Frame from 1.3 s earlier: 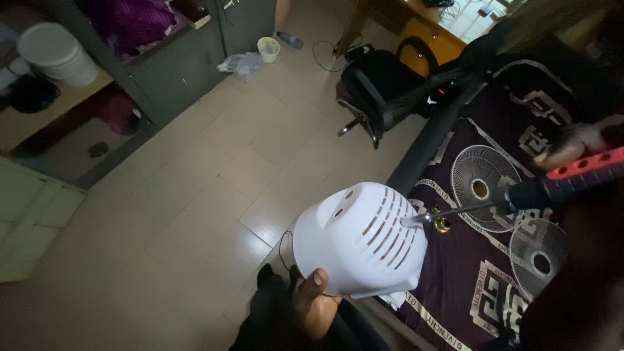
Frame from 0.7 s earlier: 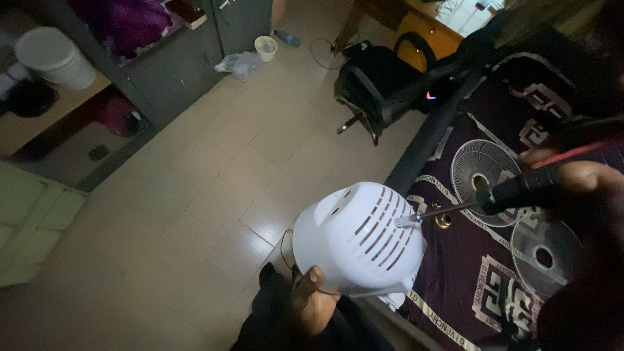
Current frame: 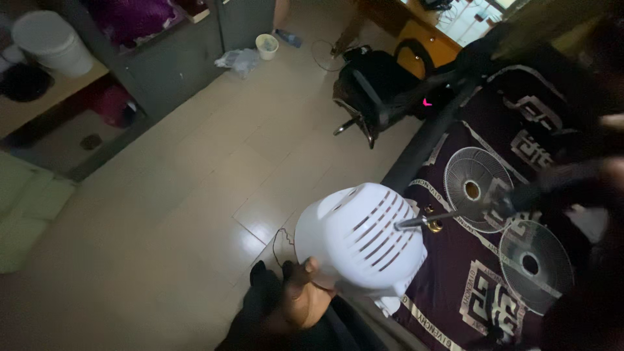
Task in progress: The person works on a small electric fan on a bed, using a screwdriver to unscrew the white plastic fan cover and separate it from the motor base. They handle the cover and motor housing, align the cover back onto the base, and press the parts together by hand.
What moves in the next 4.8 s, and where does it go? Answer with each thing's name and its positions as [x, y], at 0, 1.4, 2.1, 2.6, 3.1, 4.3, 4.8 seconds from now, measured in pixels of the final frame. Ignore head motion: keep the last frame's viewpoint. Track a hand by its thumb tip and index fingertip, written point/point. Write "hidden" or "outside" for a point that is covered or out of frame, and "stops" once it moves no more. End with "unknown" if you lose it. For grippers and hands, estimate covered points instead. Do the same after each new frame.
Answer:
white plastic vented fan cover: [361, 239] [353, 251] [344, 232] [317, 221] [314, 223] [322, 229] [324, 229]
black and red screwdriver: [522, 198] [513, 287] [514, 208] [447, 184] [479, 177] [386, 265] [388, 262]
fan motor base with white bracket: [387, 304] [377, 314] [368, 292] [343, 271] [342, 274] hidden hidden
left hand: [311, 261]/[339, 241] [294, 269]/[323, 249] [300, 256]/[321, 230] [277, 247]/[294, 217] [274, 252]/[293, 220] [285, 265]/[306, 238] [286, 267]/[307, 239]
right hand: [576, 162]/[594, 116] [546, 268]/[573, 223] [501, 207]/[540, 158] [440, 212]/[461, 151] [458, 178]/[500, 124] [346, 271]/[370, 212] [352, 267]/[374, 216]

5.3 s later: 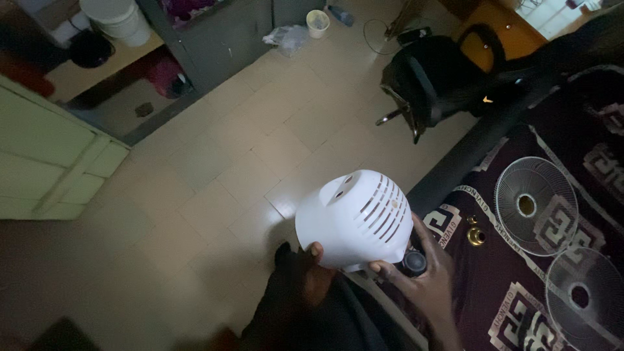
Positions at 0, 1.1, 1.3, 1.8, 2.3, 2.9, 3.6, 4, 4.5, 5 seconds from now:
black and red screwdriver: [414, 262] [414, 260] [415, 261] [417, 257] [418, 250] [418, 250] [412, 249] stops
left hand: [317, 247]/[337, 222] [320, 239]/[336, 222] [325, 235]/[339, 219] [336, 239]/[342, 223] [334, 233]/[341, 214] [327, 225]/[338, 212] [326, 225]/[335, 208] [305, 213]/[335, 196] [308, 207]/[331, 193] [307, 211]/[336, 199]
right hand: [384, 260]/[411, 217] [374, 259]/[404, 218] [376, 257]/[407, 214] [378, 255]/[403, 213] [378, 247]/[398, 208] [379, 246]/[403, 205] [373, 251]/[417, 189] [370, 266]/[402, 194] [373, 270]/[400, 195] [376, 263]/[399, 188]

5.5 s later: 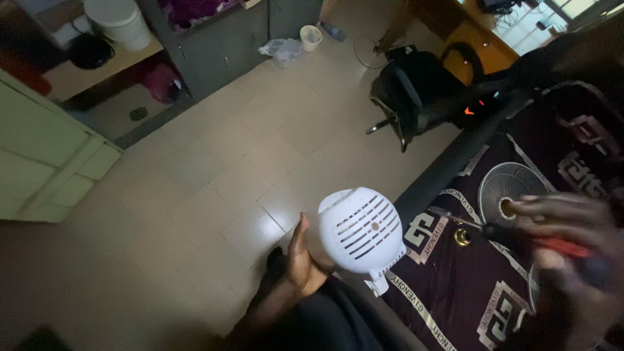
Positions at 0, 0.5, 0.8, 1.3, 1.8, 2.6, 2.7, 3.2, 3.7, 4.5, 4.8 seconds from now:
black and red screwdriver: [522, 241] [508, 264] [497, 243] [461, 234] [453, 231] [473, 224] [473, 221] [474, 217] [476, 226] stops
left hand: [298, 215]/[342, 209] [304, 221]/[342, 216] [304, 219]/[341, 209] [303, 220]/[336, 208] [308, 220]/[336, 210] stops
right hand: [524, 242]/[532, 221] [532, 247]/[529, 237] [519, 237]/[517, 221] [488, 243]/[498, 217] [478, 266]/[480, 218] [469, 245]/[473, 188] [473, 246]/[469, 172] [484, 227]/[492, 165] [484, 242]/[483, 174] [472, 241]/[476, 166] [483, 247]/[502, 170]

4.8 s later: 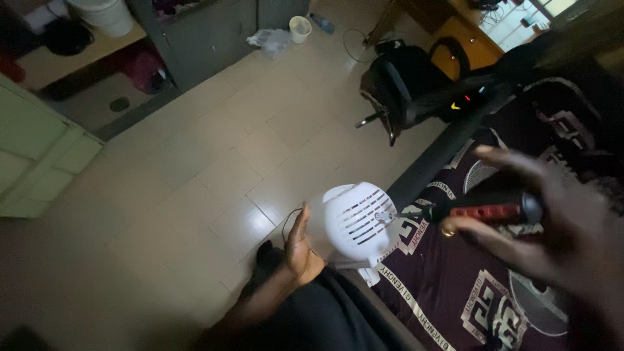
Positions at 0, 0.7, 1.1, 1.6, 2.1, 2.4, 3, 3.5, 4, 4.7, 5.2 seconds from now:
white plastic vented fan cover: [353, 224] [350, 210] [370, 209] [428, 194] [483, 165] [487, 147] [453, 153] [413, 156] [384, 182] [357, 205] [354, 207]
black and red screwdriver: [468, 211] [392, 241] [421, 248] [456, 234] [494, 220] [489, 199] [456, 204] hidden hidden [400, 238] [399, 240]
fan motor base with white bracket: [369, 276] [332, 240] [316, 223] [335, 216] [347, 222] [351, 221] [352, 214] [347, 209] [335, 221] hidden hidden
left hand: [302, 207]/[338, 201] [298, 204]/[333, 196] [294, 208]/[327, 199] [298, 205]/[330, 195] [306, 212]/[341, 199] [307, 210]/[344, 198] [307, 208]/[342, 192] [305, 207]/[343, 192] [305, 209]/[344, 189] [294, 215]/[333, 195] [298, 216]/[329, 196]
right hand: [475, 231]/[494, 154] [358, 248]/[390, 201] [390, 242]/[415, 209] [458, 220]/[454, 221] [547, 202]/[529, 190] [539, 173]/[524, 156] [475, 185]/[496, 168] [464, 186]/[451, 173] [430, 216]/[438, 176] [388, 237]/[411, 197] [387, 241]/[408, 201]

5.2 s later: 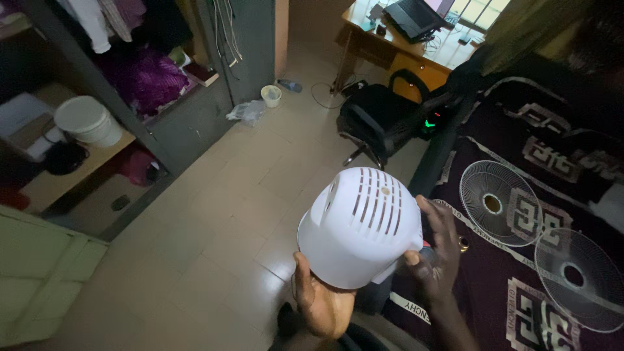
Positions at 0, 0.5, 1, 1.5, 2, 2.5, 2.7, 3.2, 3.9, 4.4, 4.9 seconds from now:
white plastic vented fan cover: [360, 227] [361, 229] [359, 229] [361, 231] [362, 233] [366, 233] stops
black and red screwdriver: [426, 253] [429, 257] [431, 262] [430, 261] [430, 267] [438, 269] [437, 270] [437, 274] [437, 270] [448, 273] [443, 272]
left hand: [294, 256]/[327, 224] [294, 253]/[329, 224] [292, 254]/[327, 225] [297, 261]/[326, 232] [298, 264]/[328, 232] [303, 266]/[329, 235] [305, 268]/[327, 241] [303, 272]/[326, 244] [306, 270]/[331, 241] [314, 274]/[335, 242] [312, 273]/[336, 242]
right hand: [412, 258]/[421, 202] [411, 259]/[423, 203] [411, 264]/[423, 208] [408, 261]/[424, 210] [407, 265]/[426, 215] [416, 268]/[433, 216] [415, 270]/[433, 216] [413, 272]/[434, 221] [410, 269]/[431, 218] [420, 273]/[440, 219] [416, 271]/[436, 219]

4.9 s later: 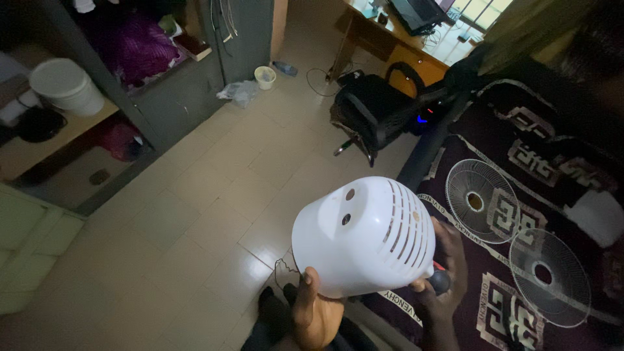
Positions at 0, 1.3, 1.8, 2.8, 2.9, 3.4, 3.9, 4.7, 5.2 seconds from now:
white plastic vented fan cover: [365, 237] [370, 241] [372, 244] [372, 246] [372, 246] [378, 252] [384, 252] [385, 252] [389, 249]
black and red screwdriver: [440, 279] [447, 284] [449, 285] [452, 289] [452, 289] [456, 295] [462, 297] [462, 296] [466, 294]
left hand: [306, 273]/[330, 241] [321, 286]/[329, 275] [325, 288]/[334, 268] [320, 283]/[332, 261] [318, 283]/[334, 262] [321, 287]/[345, 274] [318, 287]/[343, 273] [325, 290]/[341, 269] [329, 285]/[342, 271]
right hand: [413, 277]/[434, 225] [417, 277]/[442, 224] [423, 283]/[442, 226] [422, 286]/[444, 226] [424, 285]/[445, 228] [429, 293]/[448, 232] [441, 296]/[454, 231] [442, 292]/[456, 229] [441, 285]/[456, 224]

